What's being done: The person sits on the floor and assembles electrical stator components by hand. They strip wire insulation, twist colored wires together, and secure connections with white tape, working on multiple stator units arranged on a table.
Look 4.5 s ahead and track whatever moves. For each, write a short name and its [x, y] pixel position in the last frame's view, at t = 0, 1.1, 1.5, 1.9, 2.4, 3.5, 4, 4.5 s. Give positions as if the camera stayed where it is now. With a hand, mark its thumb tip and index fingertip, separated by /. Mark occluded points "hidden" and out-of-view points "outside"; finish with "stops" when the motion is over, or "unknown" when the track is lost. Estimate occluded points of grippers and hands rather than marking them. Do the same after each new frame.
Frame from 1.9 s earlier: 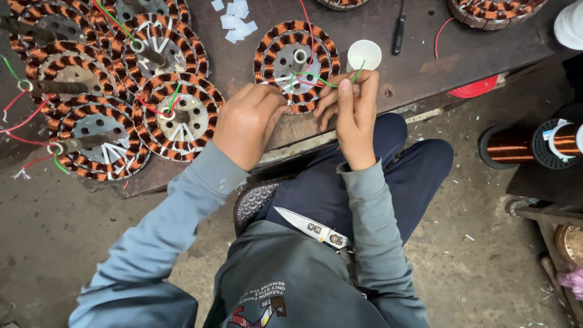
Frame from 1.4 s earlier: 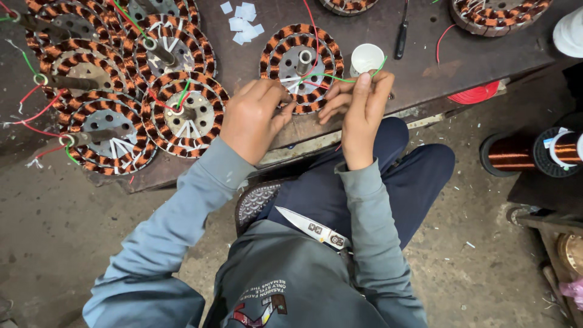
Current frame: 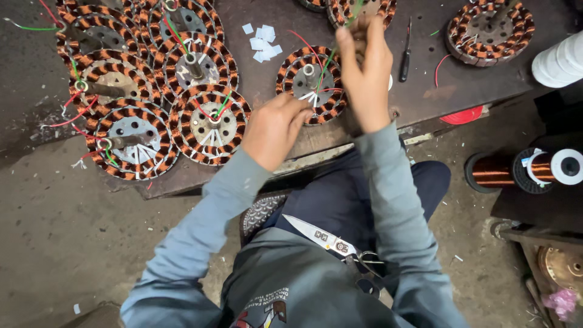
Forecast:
copper-wound stator with red and green leads: [312, 86] [307, 88] [309, 87] [306, 83] [303, 77] [314, 95] [307, 95] [300, 86]
left hand: [306, 113]/[306, 108] [308, 98]/[303, 97] [290, 102]/[294, 93] [288, 99]/[292, 90] [293, 99]/[291, 85] [314, 64]/[318, 53] [320, 68]/[323, 56] [328, 86]/[326, 70]
right hand: [344, 30]/[354, 28] [328, 95]/[332, 77] [322, 104]/[318, 82] [328, 96]/[322, 80] [323, 89]/[325, 82] [358, 236]/[365, 224] [345, 261]/[348, 240] [315, 103]/[319, 88]

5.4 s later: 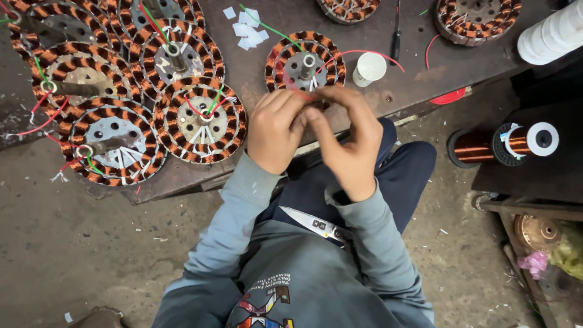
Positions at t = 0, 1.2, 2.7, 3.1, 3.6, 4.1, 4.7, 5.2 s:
copper-wound stator with red and green leads: [305, 70] [304, 73] [300, 71] [303, 71] [307, 72] [306, 77] [311, 74] [316, 75]
right hand: [317, 113]/[327, 99] [332, 115]/[338, 116] [322, 102]/[325, 98] [320, 98]/[324, 97] [319, 99]/[323, 95] [318, 102]/[322, 99] [326, 104]/[331, 94] [327, 100]/[333, 90]

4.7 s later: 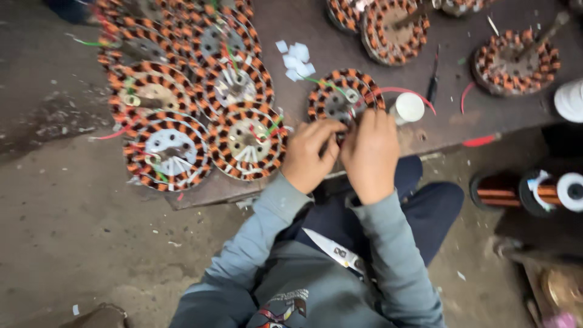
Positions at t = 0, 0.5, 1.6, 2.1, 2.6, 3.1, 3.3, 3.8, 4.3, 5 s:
right hand: [356, 131]/[362, 123] [357, 128]/[364, 119] [360, 130]/[366, 123] [359, 121]/[364, 117] [356, 119]/[362, 117] [354, 122]/[361, 118] [353, 124]/[359, 115] [360, 130]/[366, 126] [358, 127]/[363, 121] [352, 124]/[357, 118]

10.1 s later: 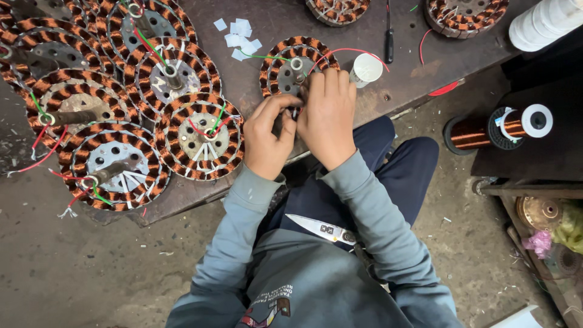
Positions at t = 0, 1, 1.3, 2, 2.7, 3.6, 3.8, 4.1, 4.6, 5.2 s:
left hand: [287, 113]/[294, 99] [315, 83]/[306, 74] [306, 98]/[295, 86] [298, 96]/[289, 91] [298, 91]/[288, 83] [299, 92]/[292, 76] [298, 92]/[292, 75] stops
right hand: [307, 101]/[311, 89] [314, 92]/[317, 59] [316, 84]/[306, 59] [327, 81]/[313, 69] [313, 91]/[318, 69] [312, 99]/[318, 92] [309, 99]/[316, 93] [308, 103]/[318, 99] [307, 92]/[313, 91] [297, 89]/[307, 77]

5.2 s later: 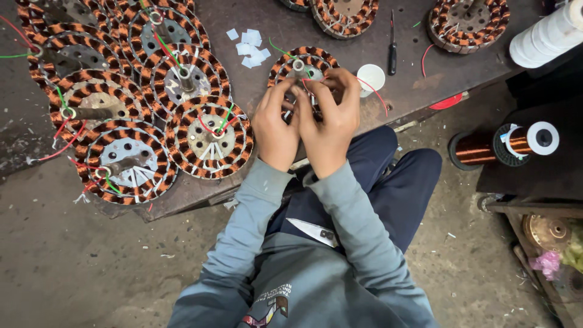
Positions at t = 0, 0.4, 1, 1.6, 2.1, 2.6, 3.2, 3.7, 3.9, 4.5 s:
white paper cup: [370, 79] [370, 79] [370, 79] [370, 79] [370, 79] [370, 79] [371, 75] [356, 94] [358, 94] [356, 102]
left hand: [302, 99]/[293, 81] [303, 98]/[295, 81] [293, 72]/[290, 58] [298, 69]/[296, 62] [299, 62]/[297, 60] [293, 54]/[290, 53] [298, 106]/[279, 83] [302, 113]/[301, 104] [308, 118]/[308, 110] [319, 129]/[319, 118]
right hand: [302, 94]/[311, 83] [307, 97]/[313, 93] [299, 89]/[309, 91] [300, 89]/[317, 85] [303, 101]/[312, 71] [310, 94]/[312, 72] [356, 99]/[357, 73] [362, 116]/[347, 101] [360, 119]/[348, 106] [366, 115]/[378, 99]

